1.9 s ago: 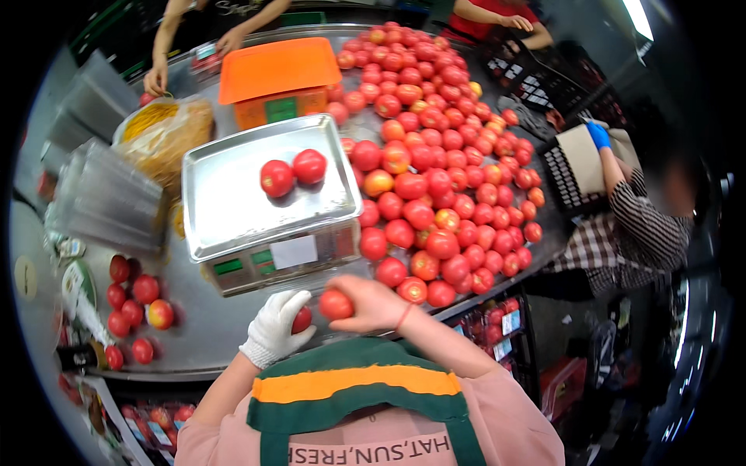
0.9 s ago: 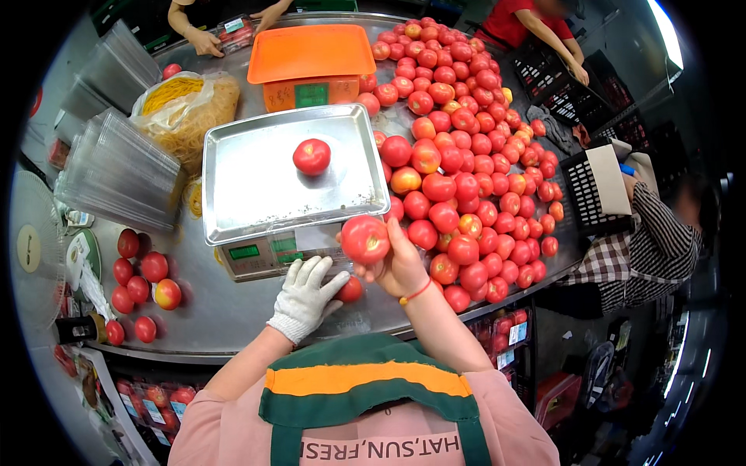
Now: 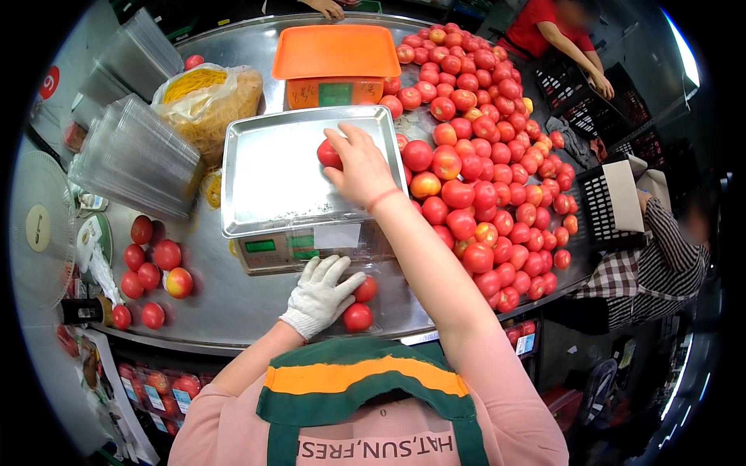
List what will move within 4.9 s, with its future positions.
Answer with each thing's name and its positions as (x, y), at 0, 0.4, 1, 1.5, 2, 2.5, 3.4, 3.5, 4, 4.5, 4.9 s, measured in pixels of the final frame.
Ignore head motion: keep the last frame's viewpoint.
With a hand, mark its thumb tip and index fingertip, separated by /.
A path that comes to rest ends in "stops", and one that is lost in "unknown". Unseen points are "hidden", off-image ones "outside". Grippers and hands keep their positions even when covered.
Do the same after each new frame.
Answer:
red tomato: hidden hidden (318, 289) (318, 289) (315, 287) (338, 294) stops
red tomato: (364, 288) (364, 288) (364, 288) (364, 288) (351, 289) (339, 333) stops
red tomato: (332, 153) (327, 301) (311, 317) (311, 317) (304, 314) (310, 287) stops
red tomato: (358, 317) (352, 315) (345, 314) (351, 316) (345, 316) (307, 326) stops
clear labelled clamshell box: (345, 285) (345, 285) (329, 295) (332, 302) (328, 302) (323, 310) stops
yellow rubber band: hidden hidden hidden hidden hidden hidden (225, 273) (240, 272) (324, 291) (311, 298) (327, 264)
left hand: (346, 298)/(358, 276) (347, 289)/(354, 274) (302, 254)/(304, 241) (294, 300)/(286, 275) (296, 316)/(283, 294) (232, 259)/(225, 247) (217, 262)/(215, 254) (236, 266)/(234, 257) (317, 287)/(318, 281) (297, 259)/(294, 255) (293, 267)/(283, 269)
right hand: (331, 164)/(330, 136) (333, 316)/(319, 276) (350, 315)/(348, 296) (383, 311)/(376, 298) (362, 290)/(375, 253) (343, 325)/(358, 316) (359, 317)/(366, 307) (360, 311)/(366, 299) (337, 310)/(332, 303) (337, 338)/(345, 337) (358, 266)/(369, 278)

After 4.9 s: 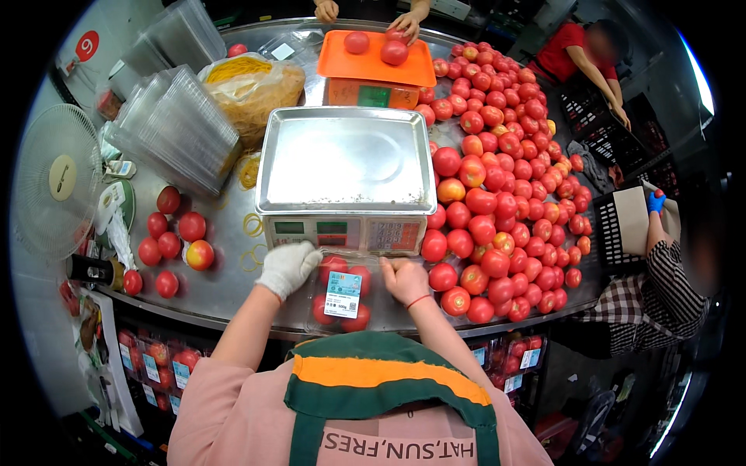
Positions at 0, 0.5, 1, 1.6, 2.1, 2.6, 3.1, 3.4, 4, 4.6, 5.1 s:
clear labelled clamshell box: (342, 292) (338, 291) (273, 303) (156, 414) hidden hidden hidden hidden hidden hidden hidden
yellow rubber band: (352, 255) (363, 295) hidden hidden hidden hidden hidden hidden hidden hidden hidden
red tomato: hidden hidden hidden hidden hidden hidden hidden hidden (517, 189) (417, 220) (344, 172)
left hand: (319, 253)/(308, 255) (325, 294)/(315, 270) (283, 304)/(287, 266) (160, 417)/(159, 414) (138, 369)/(136, 381) (352, 297)/(356, 289) (355, 293)/(361, 287) (351, 296)/(358, 289) (354, 298)/(360, 291) (394, 204)/(412, 219) (344, 188)/(337, 146)
right hand: (382, 261)/(390, 274) (374, 287)/(365, 287) (384, 285)/(372, 276) (388, 271)/(381, 274) (370, 278)/(364, 281) (384, 293)/(378, 286) (518, 233)/(522, 227) (514, 201)/(525, 192) (505, 193)/(514, 184) (430, 216)/(424, 200) (465, 252)/(461, 247)

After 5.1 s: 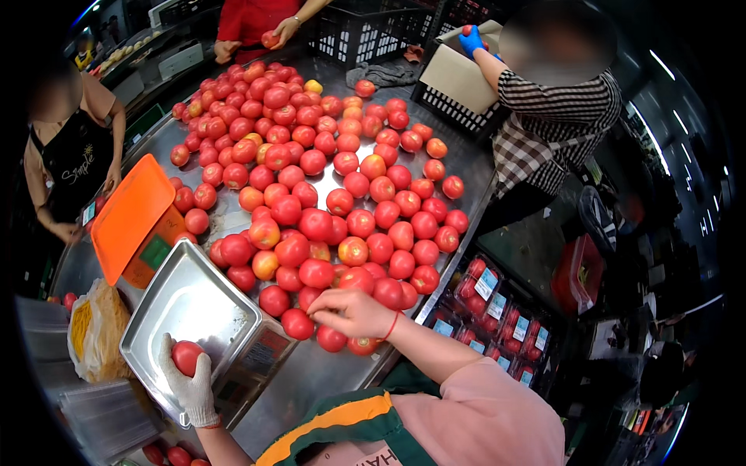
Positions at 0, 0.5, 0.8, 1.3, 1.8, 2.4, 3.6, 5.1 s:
red tomato: (186, 356) (191, 356) (190, 357) (194, 368) (176, 387) (186, 384) (203, 399) (189, 384)
red tomato: (434, 211) (434, 211) (422, 218) (260, 378) (193, 370) stops
orange-red tomato: hidden hidden hidden hidden (399, 226) (360, 228) (220, 338) (220, 338)
red tomato: hidden hidden hidden hidden hidden hidden (232, 184) (186, 296)
left hand: (201, 359)/(167, 336) (204, 358)/(175, 339) (203, 358)/(172, 341) (269, 384)/(239, 356) (183, 385)/(159, 372) (184, 388)/(168, 375) (313, 383)/(308, 375) (213, 395)/(176, 375)
right hand: (320, 313)/(314, 310) (415, 232)/(421, 205) (415, 221)/(424, 201) (326, 316)/(317, 301) (388, 230)/(401, 215) (356, 236)/(357, 213) (231, 197)/(233, 171) (314, 378)/(303, 373)

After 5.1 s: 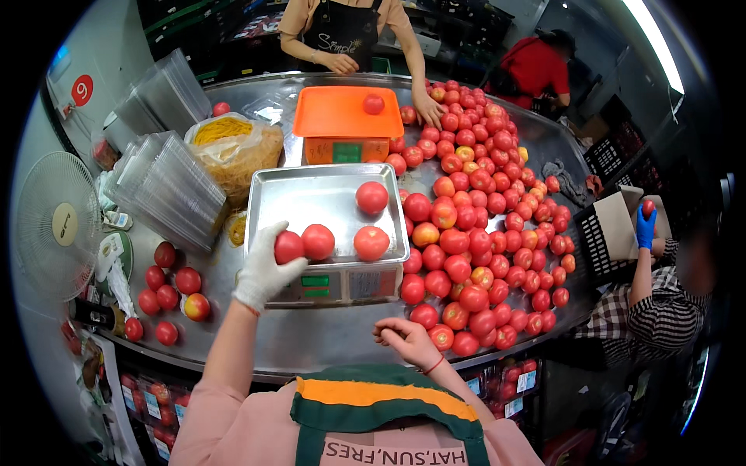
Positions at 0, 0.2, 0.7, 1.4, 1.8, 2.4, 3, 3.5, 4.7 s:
red tomato: (287, 247) (378, 345) (372, 353) (286, 203) (282, 214) stops
red tomato: (317, 241) (317, 241) (317, 241) (317, 241) (326, 244) (369, 347) (339, 293) (303, 240) (303, 240)
orange-red tomato: (371, 242) (371, 242) (371, 242) (371, 242) (371, 242) (371, 242) (371, 242) (375, 242) (379, 334)
left hand: (308, 270)/(295, 231) (379, 356)/(388, 322) (375, 363)/(378, 330) (295, 212)/(277, 183) (336, 248)/(334, 221) (371, 358)/(379, 332) (348, 303)/(350, 273) (376, 255)/(377, 223) (374, 357)/(383, 321)
right hand: (383, 333)/(377, 323) (382, 330)/(367, 319) (373, 337)/(360, 333) (367, 329)/(355, 326) (366, 339)/(355, 339) (382, 327)/(359, 327) (371, 326)/(353, 325) (381, 316)/(365, 316) (373, 328)/(371, 315)

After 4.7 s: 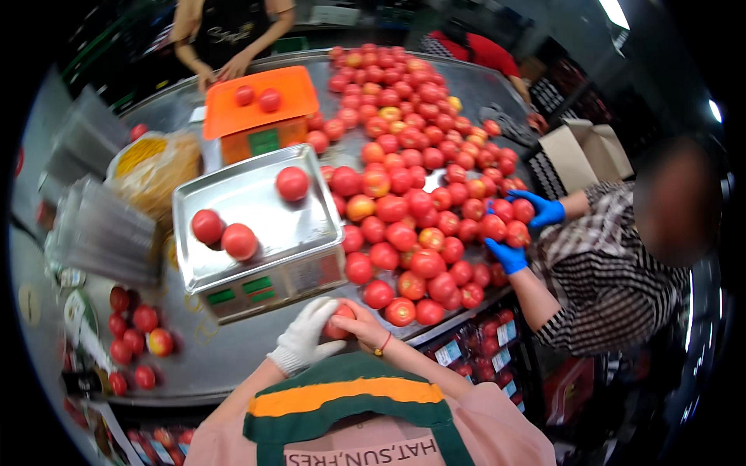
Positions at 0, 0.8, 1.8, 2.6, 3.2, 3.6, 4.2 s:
red tomato: (207, 226) (207, 226) (207, 226) (194, 230) (324, 339) (313, 335) (198, 217)
orange-red tomato: (339, 322) (442, 233) (347, 205) (285, 229) stops
left hand: (341, 346)/(339, 307) (316, 334)/(316, 319) (311, 331)/(314, 324) (206, 238)/(185, 206) (326, 355)/(317, 318) (317, 347)/(312, 309) (204, 224)/(193, 195)
right hand: (332, 316)/(327, 302) (430, 235)/(446, 218) (341, 219)/(348, 188) (343, 278)/(341, 269) (322, 327)/(313, 311) (316, 323)/(307, 303) (423, 242)/(436, 224)

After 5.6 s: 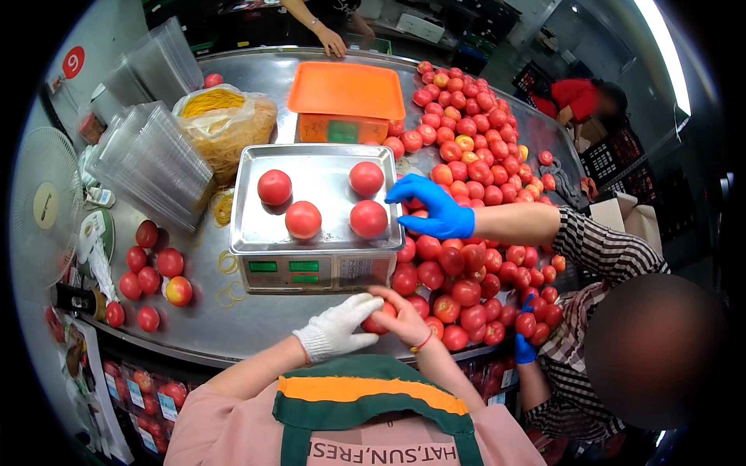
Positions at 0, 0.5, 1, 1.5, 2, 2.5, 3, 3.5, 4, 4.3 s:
red tomato: (275, 186) (286, 185) (398, 305) (387, 334) (383, 330) (388, 329) hidden hidden hidden hidden
red tomato: (368, 219) (368, 219) (368, 219) (368, 219) (368, 219) (368, 219) (368, 219) (378, 216) (372, 281) (369, 318)
clear labelled clamshell box: hidden hidden hidden hidden (141, 144) (119, 170) (356, 291) (351, 297) stops
left hand: (372, 339)/(379, 301) (291, 200)/(295, 164) (368, 287)/(388, 256) (155, 139)/(155, 142) (148, 151)/(157, 156) (152, 220)/(156, 211) (341, 332)/(352, 317) (300, 216)/(305, 199) (349, 339)/(369, 324) (349, 330)/(370, 324)
right hand: (374, 314)/(371, 290) (428, 300)/(432, 284) (423, 293)/(399, 272) (377, 345)/(384, 319) (375, 339)/(381, 315) (380, 335)/(388, 313) (444, 232)/(454, 214) (365, 225)/(378, 204) (367, 329)/(358, 307) (365, 201)/(373, 172)

